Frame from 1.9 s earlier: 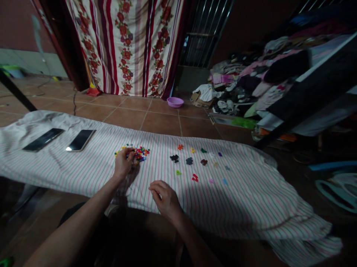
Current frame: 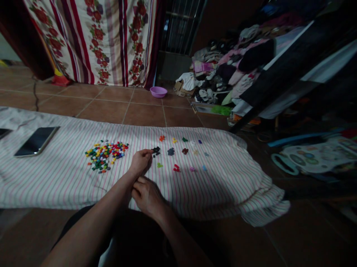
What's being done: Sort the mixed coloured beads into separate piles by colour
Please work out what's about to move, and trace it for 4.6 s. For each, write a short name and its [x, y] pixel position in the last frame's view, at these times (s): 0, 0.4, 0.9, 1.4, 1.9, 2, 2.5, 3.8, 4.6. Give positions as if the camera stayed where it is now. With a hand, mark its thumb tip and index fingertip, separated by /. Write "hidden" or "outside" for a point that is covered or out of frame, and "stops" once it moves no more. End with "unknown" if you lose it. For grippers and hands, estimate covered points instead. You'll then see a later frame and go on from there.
left hand: [153, 153]/[153, 152] [149, 158]/[154, 158] [151, 159]/[157, 156] [145, 159]/[151, 158] [108, 155]/[113, 153] [106, 157]/[111, 155] [104, 159]/[112, 156] [115, 155]/[118, 154] [119, 150]/[118, 151]
right hand: [134, 190]/[131, 194] [134, 190]/[131, 194] [135, 190]/[132, 194] [134, 188]/[129, 192] [132, 187]/[126, 189] stops

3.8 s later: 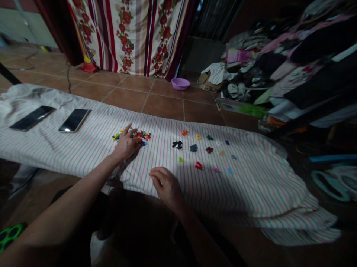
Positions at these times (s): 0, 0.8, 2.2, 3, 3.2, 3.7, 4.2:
left hand: [138, 143]/[141, 143] [144, 139]/[142, 140] [168, 148]/[173, 148] [141, 162]/[142, 166] [133, 157]/[135, 158] [134, 145]/[137, 144] [137, 144]/[139, 144]

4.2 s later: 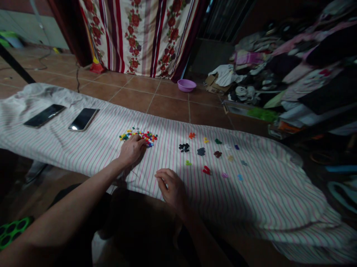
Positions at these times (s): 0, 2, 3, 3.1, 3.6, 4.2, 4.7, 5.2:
grey bead: hidden [172, 154] [205, 154] [206, 154] [204, 153] hidden hidden hidden
left hand: [143, 145]/[146, 146] [168, 157]/[169, 154] [160, 155]/[163, 157] [160, 154]/[163, 156] [155, 151]/[157, 152] [122, 154]/[122, 156] [132, 159]/[129, 157] [134, 152]/[130, 156]

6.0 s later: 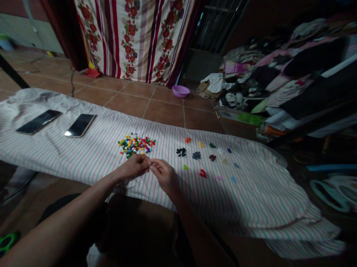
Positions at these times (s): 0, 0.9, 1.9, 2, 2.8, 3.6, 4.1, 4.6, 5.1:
grey bead: [151, 162] [190, 154] [199, 159] [198, 159] [198, 158] hidden hidden hidden hidden
left hand: [155, 162]/[148, 167] [146, 159]/[144, 162] [142, 160]/[143, 161] [142, 159]/[143, 160] [141, 159]/[141, 160] [136, 161]/[140, 157] [141, 158]/[139, 158] [146, 159]/[144, 161] [149, 157]/[146, 163]
right hand: [151, 167]/[148, 162] [190, 155]/[190, 152] [202, 163]/[199, 159] [202, 163]/[199, 160] [202, 161]/[199, 160] [150, 164]/[146, 163] [149, 163]/[145, 162] [147, 163]/[145, 161] [153, 162]/[149, 160]

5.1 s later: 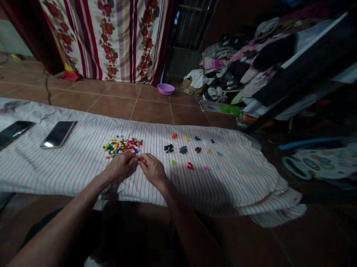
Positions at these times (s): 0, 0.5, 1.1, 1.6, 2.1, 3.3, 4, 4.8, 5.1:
grey bead: [137, 156] [142, 156] [155, 151] [190, 151] [186, 152] hidden hidden hidden hidden
grey bead: hidden hidden hidden hidden hidden hidden hidden [140, 157] [150, 152]
left hand: [136, 158]/[135, 163] [137, 159]/[136, 164] [137, 159]/[135, 163] [135, 158]/[135, 162] [134, 157]/[134, 160] [132, 155]/[132, 155] [134, 155]/[136, 155] [142, 157]/[137, 162] [144, 157]/[139, 162]
right hand: [141, 161]/[136, 160] [145, 160]/[141, 157] [156, 154]/[152, 151] [192, 154]/[189, 150] [189, 156]/[186, 150] [188, 154]/[186, 152] [161, 156]/[156, 153] [143, 160]/[139, 158] [151, 155]/[147, 152]

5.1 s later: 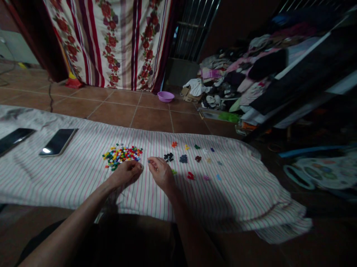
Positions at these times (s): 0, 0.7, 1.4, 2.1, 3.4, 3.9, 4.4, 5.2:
grey bead: [149, 161] [188, 157] [187, 158] hidden hidden hidden hidden hidden
left hand: [143, 166]/[138, 171] [140, 165]/[137, 170] [141, 165]/[139, 169] [137, 166]/[137, 170] [125, 178]/[130, 176] [126, 177]/[130, 173] [130, 171]/[134, 173] [137, 167]/[137, 158]
right hand: [151, 164]/[146, 161] [190, 161]/[187, 157] [189, 161]/[186, 157] [189, 160]/[186, 157] [142, 167]/[135, 164] [143, 167]/[136, 166] [141, 162]/[135, 155] [146, 160]/[138, 151]

